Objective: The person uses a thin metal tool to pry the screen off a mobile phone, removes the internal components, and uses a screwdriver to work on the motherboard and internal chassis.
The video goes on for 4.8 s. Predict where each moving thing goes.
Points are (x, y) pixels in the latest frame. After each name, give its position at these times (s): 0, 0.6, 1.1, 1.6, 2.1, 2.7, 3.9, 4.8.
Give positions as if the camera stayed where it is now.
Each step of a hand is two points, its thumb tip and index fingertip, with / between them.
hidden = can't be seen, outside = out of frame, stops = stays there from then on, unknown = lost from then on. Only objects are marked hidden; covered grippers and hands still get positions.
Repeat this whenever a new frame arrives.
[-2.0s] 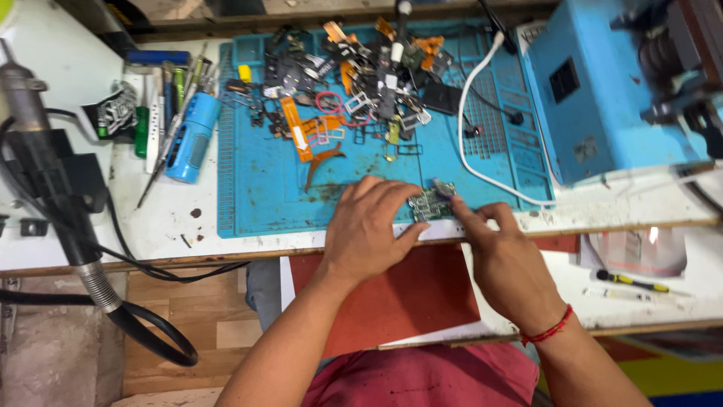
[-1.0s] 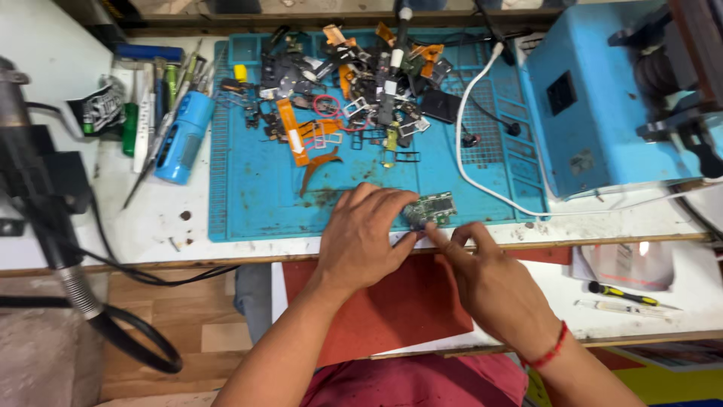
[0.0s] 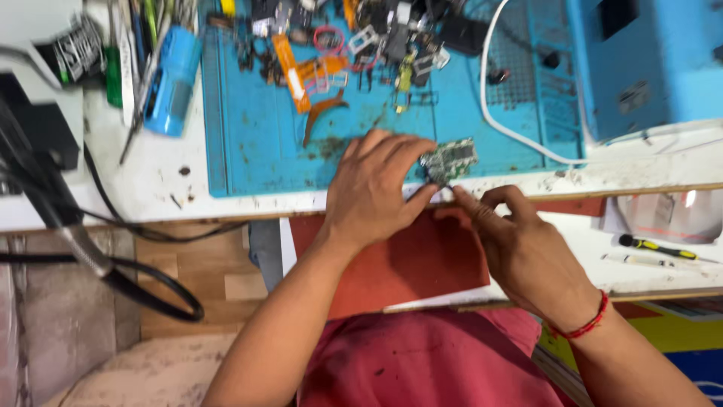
small green circuit board: (450, 159) (449, 164) (453, 161) (456, 164) (457, 161) (465, 162) (470, 159) (464, 163)
purple and green toothbrush: (454, 194) (483, 182) (500, 172) (475, 150) (467, 183) (469, 190) (460, 195) (487, 176)
right hand: (482, 233)/(461, 196) (503, 209)/(478, 169) (516, 204)/(499, 160) (505, 191)/(484, 150) (478, 219)/(460, 177) (489, 235)/(466, 183) (495, 240)/(465, 190) (489, 212)/(485, 161)

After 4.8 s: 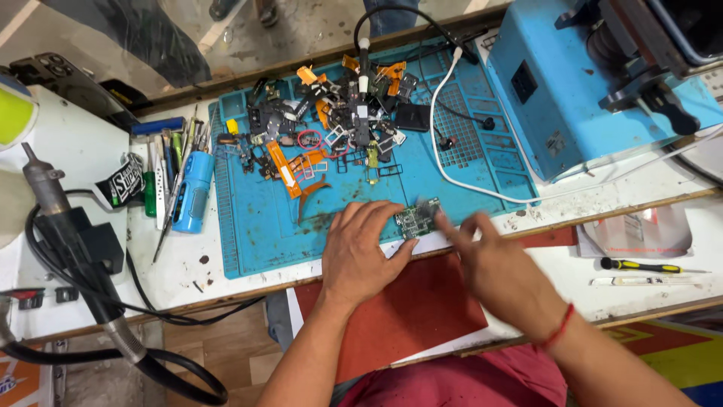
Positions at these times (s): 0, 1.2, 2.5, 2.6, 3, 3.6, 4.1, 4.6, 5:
small green circuit board: (419, 218) (428, 200) (422, 200) (403, 199) (331, 197) (341, 203) stops
purple and green toothbrush: (445, 226) (429, 238) (543, 264) stops
iridescent blue smartphone: hidden outside outside outside (679, 15) (398, 307) (383, 274) (393, 294) (371, 245)
white craft knife: (642, 280) (642, 280) (642, 280) (642, 280) (642, 280) (642, 280) (642, 280) (593, 285) (471, 232)
black flex strip with white markings: hidden hidden hidden hidden (290, 191) (300, 202) stops
left hand: (412, 244)/(398, 209) (411, 240)/(397, 202) (428, 230)/(402, 206) (409, 226)/(384, 205) (337, 225)/(312, 206) (385, 289)/(389, 269) (391, 254)/(382, 249) (391, 259)/(392, 246) (300, 239)/(329, 214)
right hand: (454, 256)/(439, 214) (468, 279)/(425, 233) (606, 219)/(615, 204) (641, 159)/(675, 135) (640, 98)/(686, 41) (482, 309)/(462, 298) (625, 297)/(627, 288) (594, 293)/(595, 280) (475, 266)/(464, 239)

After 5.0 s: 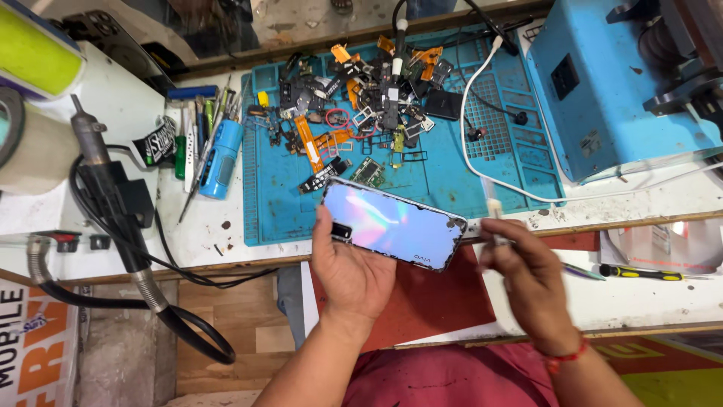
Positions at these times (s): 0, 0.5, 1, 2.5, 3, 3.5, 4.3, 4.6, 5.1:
iridescent blue smartphone: (391, 224) (444, 293) (417, 291) (430, 326) (428, 323) (430, 328) (431, 192) (439, 186) (439, 185)
white craft knife: (497, 220) (493, 211) (607, 272) (615, 309) (582, 376) (558, 247) (597, 215) (593, 190) (592, 173)
left hand: (323, 209)/(353, 187) (414, 291)/(438, 258) (415, 272)/(426, 252) (355, 257)/(455, 265) (364, 263)/(445, 268) (386, 260)/(447, 273) (463, 199)/(431, 184) (472, 198)/(449, 174) (468, 204)/(449, 183)
right hand: (495, 257)/(488, 229) (456, 257)/(450, 206) (569, 264)/(554, 235) (490, 266)/(503, 253) (474, 277)/(492, 269) (488, 246)/(492, 242) (486, 196)/(501, 188) (490, 182)/(504, 176) (490, 178)/(498, 173)

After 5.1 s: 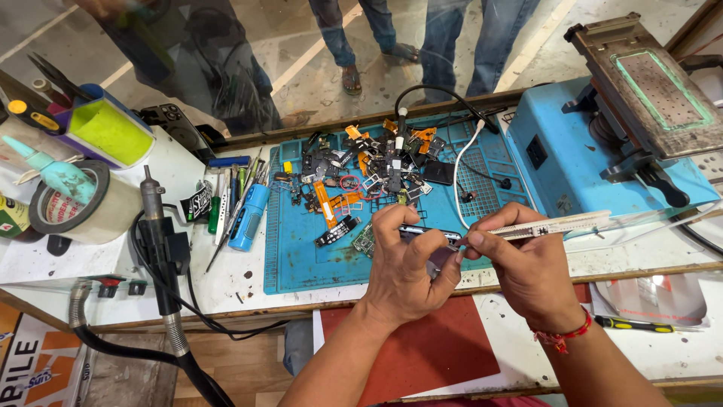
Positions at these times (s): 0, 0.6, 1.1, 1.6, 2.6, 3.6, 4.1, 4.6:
iridescent blue smartphone: (435, 242) (431, 248) (427, 249) (427, 251) (439, 284) (434, 301) (441, 292) (443, 276)
white craft knife: (540, 228) (544, 276) (539, 283) (530, 269) (520, 328) (521, 346) (530, 348) (508, 346)
left hand: (460, 258)/(442, 239) (449, 263)/(436, 242) (439, 260)/(428, 240) (440, 263)/(431, 247) (461, 320)/(466, 335) (424, 288)/(454, 274) (444, 277)/(418, 236) (450, 285)/(422, 243)
right hand: (477, 237)/(484, 233) (467, 262)/(484, 255) (486, 266)/(489, 256) (485, 250)/(476, 230) (495, 297)/(464, 291) (470, 327)/(464, 302) (478, 330)/(480, 299) (466, 338)/(484, 296)

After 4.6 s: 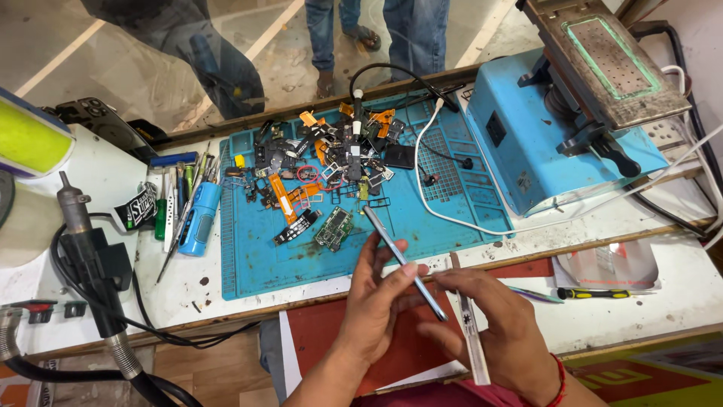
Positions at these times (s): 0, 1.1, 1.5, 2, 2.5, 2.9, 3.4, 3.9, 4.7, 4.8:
iridescent blue smartphone: (404, 262) (404, 311) (398, 288) (399, 229) (401, 223) (402, 221) (404, 222) (406, 207) (409, 225) (407, 226)
white craft knife: (470, 328) (545, 282) (551, 279) (538, 247) (532, 232) (524, 212) (517, 213) (512, 208) (536, 229) (519, 258)
left hand: (412, 271)/(384, 230) (368, 285)/(422, 275) (386, 273)/(407, 264) (404, 210)/(396, 195) (405, 202)/(395, 192) (406, 194)/(401, 189) (408, 196)/(404, 190) (423, 215)/(416, 194) (430, 237)/(414, 227) (431, 238)/(416, 228)
right hand: (430, 323)/(444, 280) (496, 279)/(484, 261) (488, 265)/(493, 253) (477, 219)/(483, 209) (466, 220)/(476, 199) (458, 201)/(466, 190) (455, 200)/(466, 192) (453, 209)/(466, 206) (475, 255)/(481, 247) (483, 294)/(484, 280)

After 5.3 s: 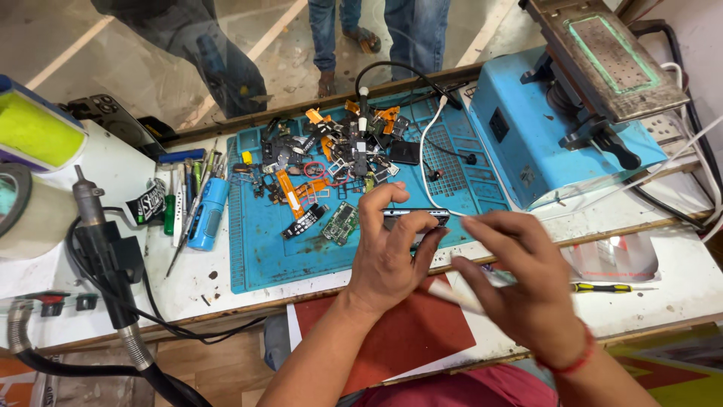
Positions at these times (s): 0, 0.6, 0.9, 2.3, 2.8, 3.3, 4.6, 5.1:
iridescent blue smartphone: (416, 219) (421, 222) (421, 224) (429, 226) (428, 225) (428, 226) (447, 238) (424, 210)
blue phone back cover: hidden hidden hidden (414, 250) (431, 267) (436, 277) (455, 295) (438, 252)
left hand: (443, 234)/(431, 221) (435, 238)/(431, 212) (436, 240)/(433, 214) (407, 227)/(442, 166) (409, 227)/(444, 167) (403, 234)/(443, 169) (440, 265)/(458, 236) (419, 230)/(441, 213)
right hand: (462, 264)/(472, 221) (437, 237)/(446, 231) (438, 243)/(445, 241) (431, 258)/(435, 254) (444, 292)/(450, 279) (467, 305)/(471, 307) (500, 302)/(466, 281) (465, 267)/(461, 235)

